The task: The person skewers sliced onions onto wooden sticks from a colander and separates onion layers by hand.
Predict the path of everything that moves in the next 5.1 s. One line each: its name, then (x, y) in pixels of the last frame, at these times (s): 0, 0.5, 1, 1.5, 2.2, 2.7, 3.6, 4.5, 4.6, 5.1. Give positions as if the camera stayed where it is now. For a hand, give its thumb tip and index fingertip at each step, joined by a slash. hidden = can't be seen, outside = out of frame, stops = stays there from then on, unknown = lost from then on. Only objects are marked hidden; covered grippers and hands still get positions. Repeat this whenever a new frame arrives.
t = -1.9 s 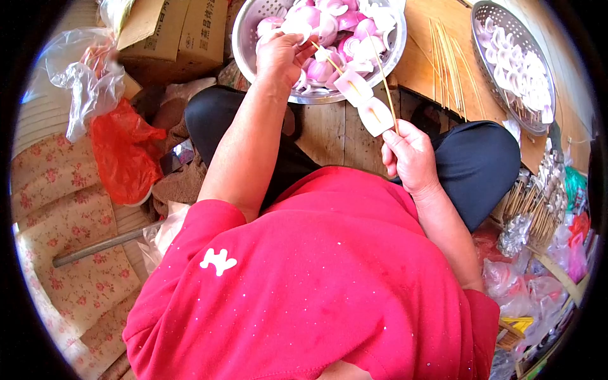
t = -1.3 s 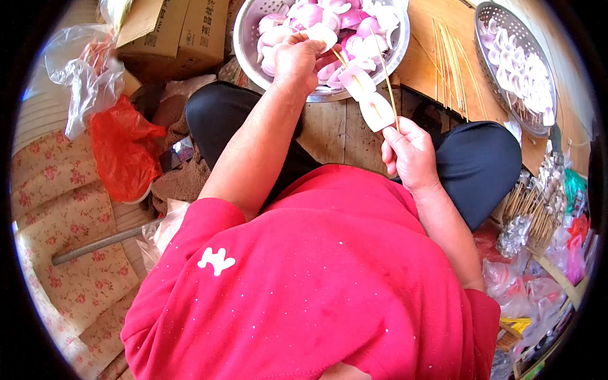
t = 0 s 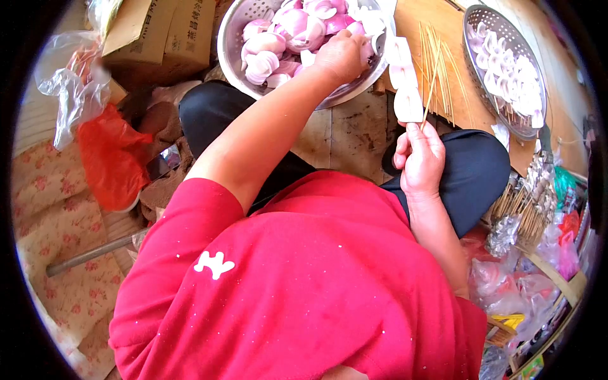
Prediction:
wooden skewer with onion slices: (404, 74) (355, 85) (338, 94) (342, 97) (342, 93) (344, 86) (530, 90) hidden hidden hidden
wooden skewer: (432, 85) (389, 91) (374, 93) (375, 94) (371, 96) (373, 86) hidden hidden hidden (390, 56)
onion slice: (399, 52) (342, 66) (322, 74) (327, 77) (331, 73) (336, 71) hidden hidden hidden hidden
onion slice: (355, 30) (319, 37) (290, 33) (300, 35) (320, 46) (326, 46) hidden hidden hidden hidden
left hand: (364, 58)/(361, 43) (314, 40)/(314, 40) (284, 37)/(288, 37) (296, 41)/(300, 39) (319, 50)/(322, 45) (322, 47)/(324, 40) (326, 62)/(328, 58) (325, 36)/(324, 34) (335, 34)/(332, 28) (353, 41)/(343, 26)
right hand: (413, 122)/(402, 123) (383, 131)/(374, 136) (370, 138)/(365, 148) (371, 140)/(365, 146) (361, 138)/(358, 144) (364, 133)/(359, 141) (528, 106)/(521, 103) (511, 85)/(499, 76) (474, 76)/(461, 72) (407, 84)/(401, 93)

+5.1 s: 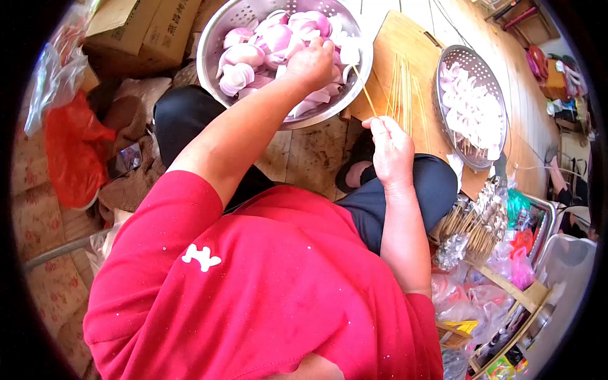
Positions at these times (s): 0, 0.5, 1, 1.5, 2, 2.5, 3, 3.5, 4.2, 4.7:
wooden skewer: (365, 90) (325, 104) (326, 107) (327, 106) (326, 91) (345, 89) (340, 85) (337, 88) (323, 96) (311, 95)
onion slice: hidden (297, 46) (299, 53) (311, 76) (329, 94) (350, 112) (349, 118) (347, 122) (336, 128) (329, 132)
onion slice: hidden hidden hidden hidden hidden hidden hidden hidden (298, 49) (272, 36)
left hand: (330, 67)/(324, 51) (291, 51)/(294, 52) (298, 57)/(293, 49) (316, 75)/(307, 65) (324, 94)/(317, 84) (330, 92)/(333, 81) (293, 50)/(298, 44) (303, 63)/(309, 50) (293, 52)/(294, 45) (274, 40)/(275, 37)
right hand: (376, 119)/(368, 125) (343, 144)/(332, 144) (343, 146)/(331, 148) (340, 146)/(329, 147) (342, 134)/(333, 135) (354, 128)/(345, 130) (354, 135)/(346, 135) (352, 137)/(344, 139) (343, 143)/(336, 145) (337, 147)/(331, 150)

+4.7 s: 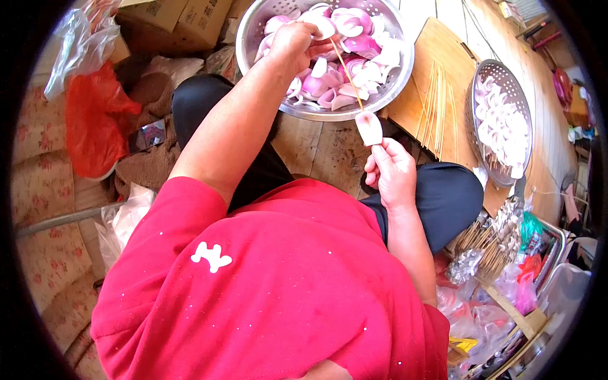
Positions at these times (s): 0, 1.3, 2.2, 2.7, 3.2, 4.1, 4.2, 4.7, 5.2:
wooden skewer: (354, 89) (368, 98) (388, 89) (375, 88) (367, 94) (377, 93) (377, 94) (372, 95) (367, 97)
onion slice: (369, 128) (374, 124) (391, 121) (382, 125) (376, 128) (382, 122) (381, 122) (378, 126) (375, 131)
onion slice: (318, 26) (363, 72) (389, 94) (376, 95) (369, 98) (377, 94) (377, 94) (373, 98) (368, 101)
onion slice: hidden hidden (348, 26) (350, 27) (342, 24) (373, 69) (374, 69) (373, 61) (342, 29)
left hand: (321, 30)/(321, 28) (361, 75)/(362, 74) (353, 35)/(345, 26) (351, 28)/(352, 28) (339, 27)/(342, 27) (371, 75)/(372, 73) (372, 75)/(374, 74) (375, 56)/(376, 57) (341, 26)/(343, 28)
right hand: (376, 144)/(368, 147) (379, 141)/(371, 143) (395, 137)/(386, 137) (386, 141)/(378, 142) (382, 145)/(374, 145) (384, 137)/(376, 140) (385, 138)/(377, 140) unknown

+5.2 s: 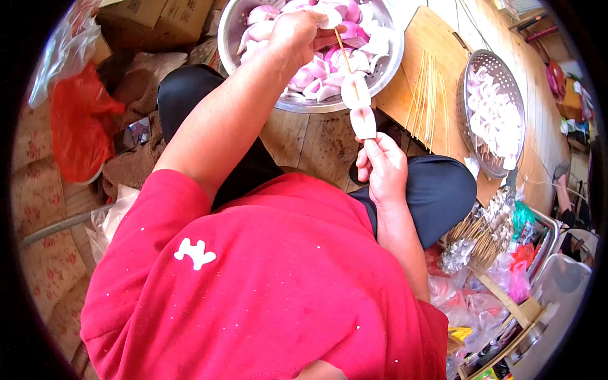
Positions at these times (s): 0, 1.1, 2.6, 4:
wooden skewer: (354, 87) hidden (401, 90) (359, 92)
onion slice: (363, 123) hidden (398, 119) (366, 125)
onion slice: (355, 92) hidden (400, 93) (360, 96)
onion slice: (328, 17) (337, 32) (402, 70) (356, 69)
onion slice: hidden hidden (378, 41) (344, 29)
left hand: (327, 14)/(329, 16) (333, 31)/(334, 33) (375, 43)/(364, 34) (338, 32)/(337, 24)

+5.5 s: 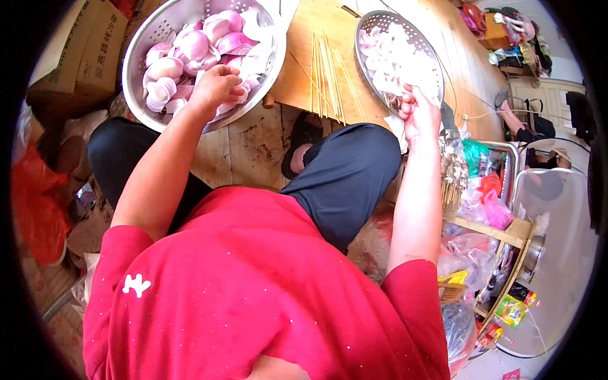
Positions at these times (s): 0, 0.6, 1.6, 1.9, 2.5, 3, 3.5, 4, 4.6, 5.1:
wooden skewer: hidden hidden hidden (316, 78) (261, 67) (251, 71) (251, 73) (249, 74) (247, 74) (240, 70)
onion slice: hidden hidden (230, 42) (212, 40) (214, 24) (203, 23) (210, 23) (212, 27) (219, 31) (209, 25)
left hand: (240, 77)/(239, 74) (235, 52)/(235, 51) (226, 29)/(226, 26) (211, 30)/(214, 28) (214, 27)/(212, 17) (202, 23)/(203, 20) (207, 26)/(206, 22) (209, 31)/(211, 21) (217, 33)/(220, 20) (210, 28)/(208, 25)
right hand: (415, 86)/(404, 84) (419, 109)/(418, 105) (321, 90)/(322, 88) (321, 82)/(322, 80) (265, 74)/(268, 75) (255, 78)/(257, 78) (252, 77)/(255, 77) (249, 76)/(251, 77) (244, 70)/(248, 71) (242, 71)/(242, 78)

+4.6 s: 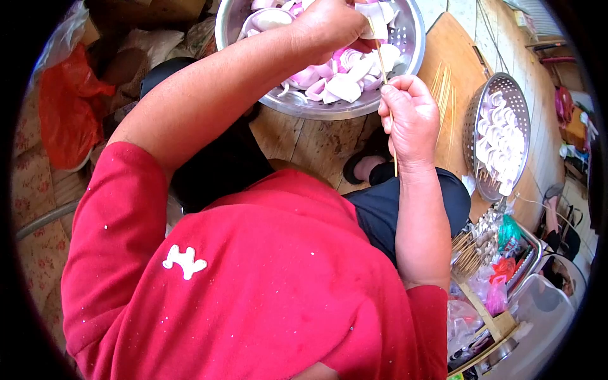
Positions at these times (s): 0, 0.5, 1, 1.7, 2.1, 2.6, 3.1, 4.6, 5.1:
wooden skewer: (387, 90) (379, 81) (412, 56) (448, 60) (447, 66) (404, 55) (368, 49) (390, 49) (449, 60)
onion slice: (373, 21) (358, 3) (411, 56) (447, 57) (447, 62) (407, 71) (379, 77) (393, 66) (447, 65)
onion slice: hidden hidden hidden hidden hidden outside outside (383, 23) (448, 31)
left hand: (372, 23)/(377, 9) (359, 9)/(355, 2) (394, 47)/(393, 34) (388, 13)/(397, 11) (389, 17)/(399, 15) outside outside (383, 29)/(377, 22) (394, 35)/(388, 24)
right hand: (385, 85)/(388, 87) (382, 84)/(376, 89) (416, 79)/(410, 78) (452, 80)/(444, 79) (452, 86)/(443, 86) (416, 96)/(408, 94) (390, 102)/(386, 97) (398, 89)/(392, 87) (452, 87)/(445, 84)

